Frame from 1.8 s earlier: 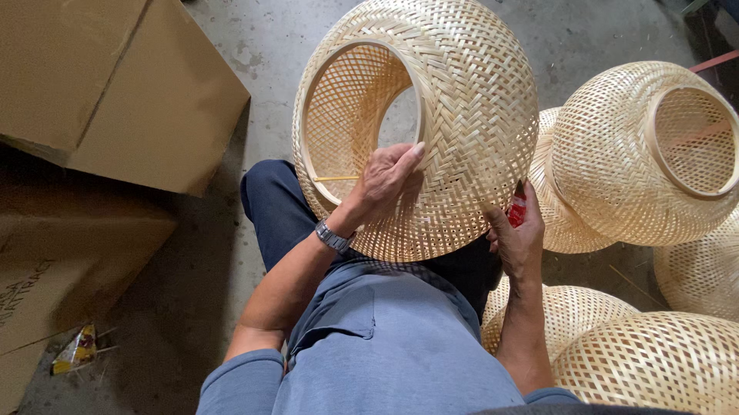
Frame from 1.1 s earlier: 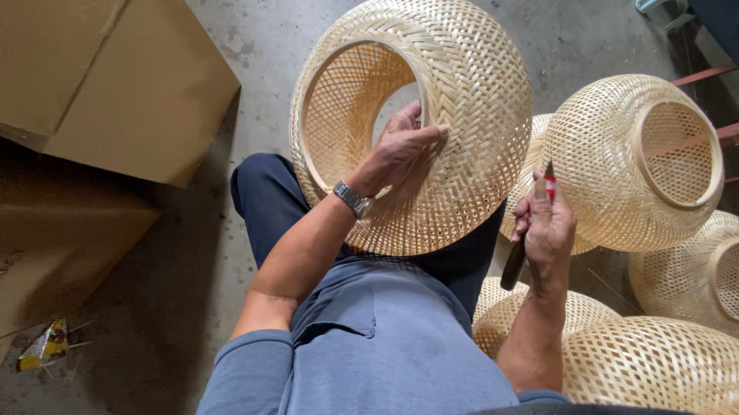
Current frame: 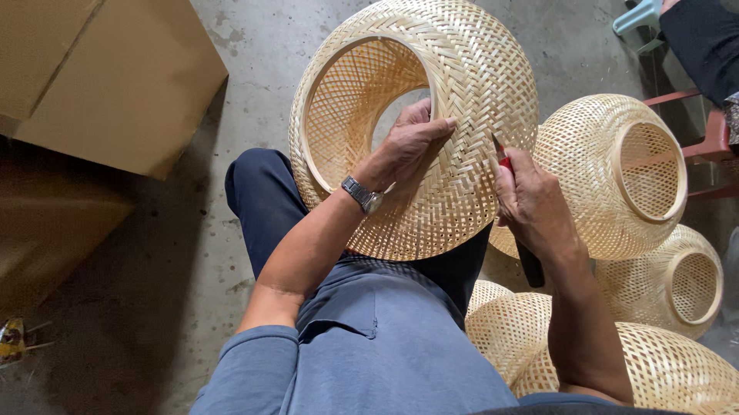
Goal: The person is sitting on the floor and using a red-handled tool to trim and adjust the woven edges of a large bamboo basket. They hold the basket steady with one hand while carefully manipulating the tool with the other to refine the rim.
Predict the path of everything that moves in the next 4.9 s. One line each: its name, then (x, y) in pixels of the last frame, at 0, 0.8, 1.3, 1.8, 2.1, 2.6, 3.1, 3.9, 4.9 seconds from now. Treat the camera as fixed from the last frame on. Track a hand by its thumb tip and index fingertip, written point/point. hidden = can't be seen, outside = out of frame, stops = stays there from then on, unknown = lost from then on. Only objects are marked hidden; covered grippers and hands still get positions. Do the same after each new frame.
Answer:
red and black handled knife: (517, 211) (528, 224) (514, 232) (510, 234) (507, 231) (497, 228) (506, 198) (518, 195) (516, 181)
left hand: (451, 121)/(463, 107) (462, 135)/(474, 120) (460, 138)/(470, 124) (460, 140)/(470, 127) (460, 143)/(471, 128) (460, 143)/(472, 127) (463, 144)/(474, 127) (460, 145)/(470, 128) (459, 148)/(466, 123)
right hand: (498, 165)/(497, 161) (498, 169)/(500, 135) (482, 179)/(490, 131) (474, 179)/(485, 136) (478, 174)/(484, 146) (474, 185)/(487, 150) (482, 159)/(489, 160) (500, 154)/(502, 154) (487, 148)/(498, 148)

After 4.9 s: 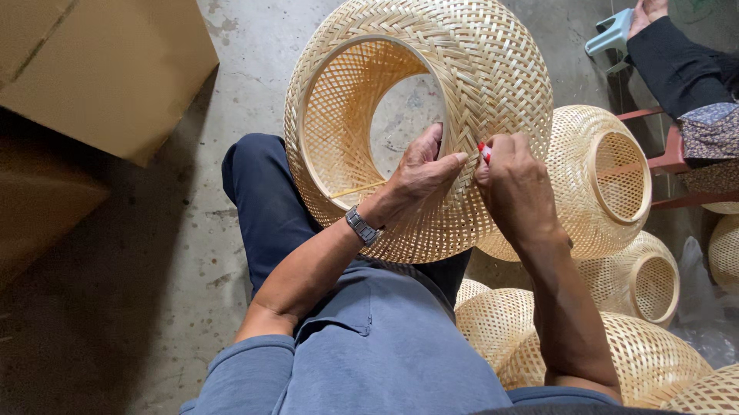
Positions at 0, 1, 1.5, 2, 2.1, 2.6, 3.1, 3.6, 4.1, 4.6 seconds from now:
red and black handled knife: (514, 190) (515, 198) (506, 208) (508, 210) (510, 211) (537, 235) (518, 247) (515, 254) (509, 255) (495, 247)
left hand: (463, 155)/(470, 131) (466, 148)/(467, 134) (468, 150)/(466, 132) (469, 155)/(465, 134) (470, 155)/(465, 134) (464, 155)/(468, 134) (472, 160)/(475, 142) stops
right hand: (488, 158)/(498, 158) (485, 158)/(494, 158) (478, 178)/(481, 156) (483, 177)/(484, 162) (483, 177)/(485, 162) (531, 179)/(516, 181) (507, 198)/(508, 160) (485, 208)/(505, 158) (486, 202)/(497, 171) (473, 199)/(503, 162)

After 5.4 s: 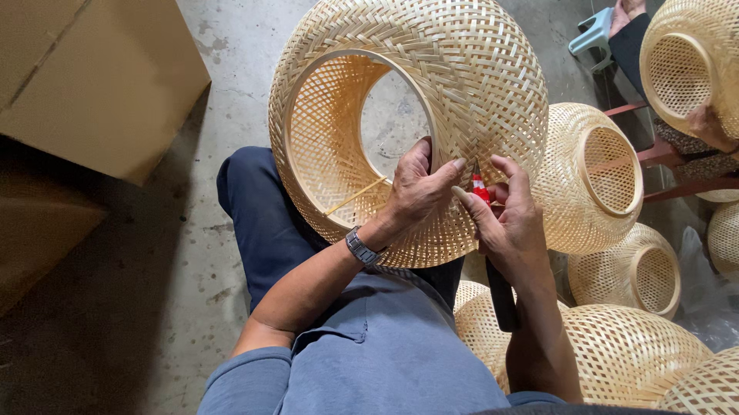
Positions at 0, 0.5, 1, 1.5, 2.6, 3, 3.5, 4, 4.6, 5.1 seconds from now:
large woven bamboo basket: (408, 129) (407, 130) (409, 129) (405, 128) (405, 128) (395, 109) (405, 124) stops
red and black handled knife: (491, 243) (502, 243) (492, 238) (504, 245) (508, 231) (493, 230) (492, 242) (497, 238) (497, 238) (490, 237)
left hand: (459, 160)/(462, 143) (458, 161)/(459, 145) (459, 162)/(461, 151) (452, 148)/(459, 131) (454, 136)/(461, 122) (463, 141)/(464, 131) (459, 149)/(461, 137) stops
right hand: (464, 196)/(491, 161) (474, 189)/(491, 161) (467, 189)/(488, 153) (479, 194)/(490, 158) (471, 181)/(482, 162) (465, 188)/(486, 146) (468, 198)/(486, 164) (467, 191)/(481, 174) (467, 192)/(482, 171) (459, 193)/(472, 157)

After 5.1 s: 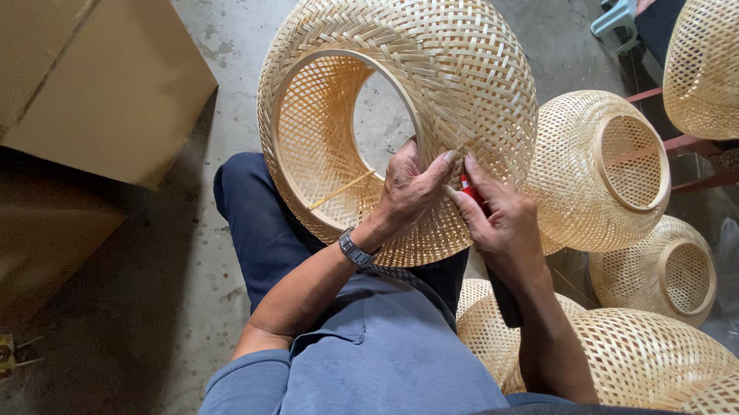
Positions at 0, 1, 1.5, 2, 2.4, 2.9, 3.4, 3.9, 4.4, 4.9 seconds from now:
left hand: (450, 154)/(455, 146) (447, 155)/(449, 136) (446, 156)/(447, 139) (442, 151)/(446, 133) (440, 150)/(444, 131) (441, 153)/(445, 136) (442, 153)/(444, 135) (441, 155)/(445, 136) (442, 157)/(442, 139) (441, 157)/(444, 144)
right hand: (454, 197)/(467, 160) (455, 195)/(476, 165) (455, 193)/(462, 161) (467, 199)/(481, 167) (460, 200)/(478, 168) (460, 198)/(478, 162) (453, 199)/(463, 154) (462, 199)/(471, 162) (462, 197)/(465, 161) (449, 196)/(459, 165)

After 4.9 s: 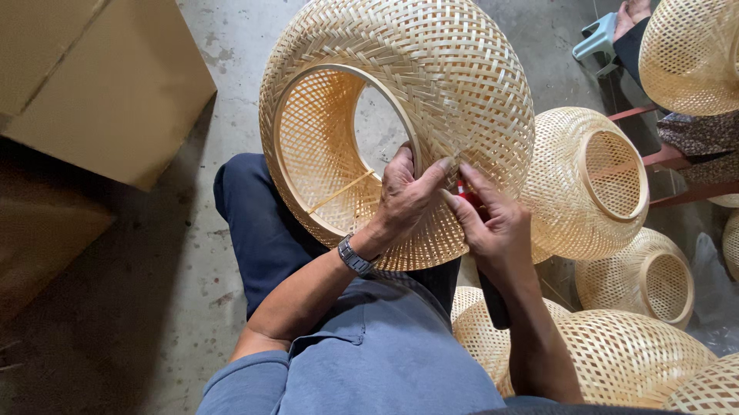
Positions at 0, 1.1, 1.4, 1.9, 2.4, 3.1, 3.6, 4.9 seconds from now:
large woven bamboo basket: (396, 133) (412, 137) (409, 135) (407, 136) stops
red and black handled knife: (479, 246) (496, 252) (490, 251) (484, 248) (475, 252) (480, 252) (481, 253) (496, 253)
left hand: (444, 162)/(446, 150) (447, 145)/(453, 122) (449, 151)/(454, 129) (451, 156)/(451, 131) (456, 162)/(451, 134) (455, 164)/(452, 137) (449, 159)/(447, 131) (447, 160)/(443, 137)
right hand: (451, 200)/(460, 170) (473, 203)/(480, 166) (466, 201)/(470, 173) (465, 198)/(476, 169) (454, 204)/(469, 178) (455, 205)/(470, 175) (458, 211)/(472, 187) (494, 200)/(482, 176)

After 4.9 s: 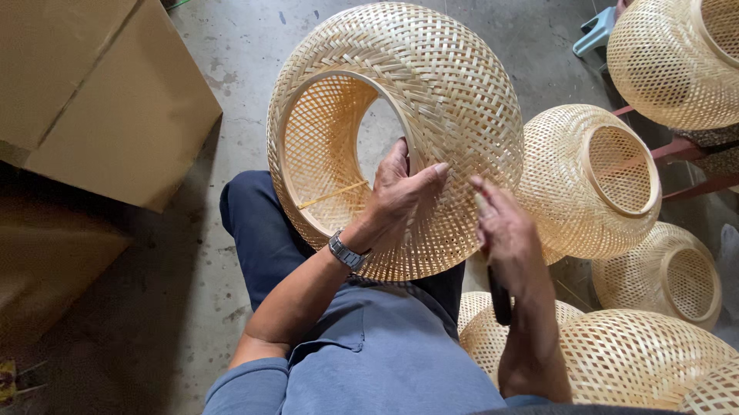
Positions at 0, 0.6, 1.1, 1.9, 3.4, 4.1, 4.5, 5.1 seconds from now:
red and black handled knife: (493, 256) (483, 255) (479, 255) (471, 256) (471, 246) (492, 258) (488, 254) (489, 253)
left hand: (440, 166)/(435, 144) (439, 177)/(439, 157) (442, 177)/(439, 159) (441, 179)/(440, 157) (439, 164)/(438, 155) (434, 149)/(436, 134) (420, 132)/(431, 124) (421, 151)/(432, 144)
right hand: (487, 204)/(476, 180) (458, 208)/(466, 181) (455, 206)/(463, 193) (447, 211)/(460, 198) (444, 212)/(457, 180) (483, 203)/(479, 177) (477, 198)/(472, 173) (482, 202)/(480, 176)

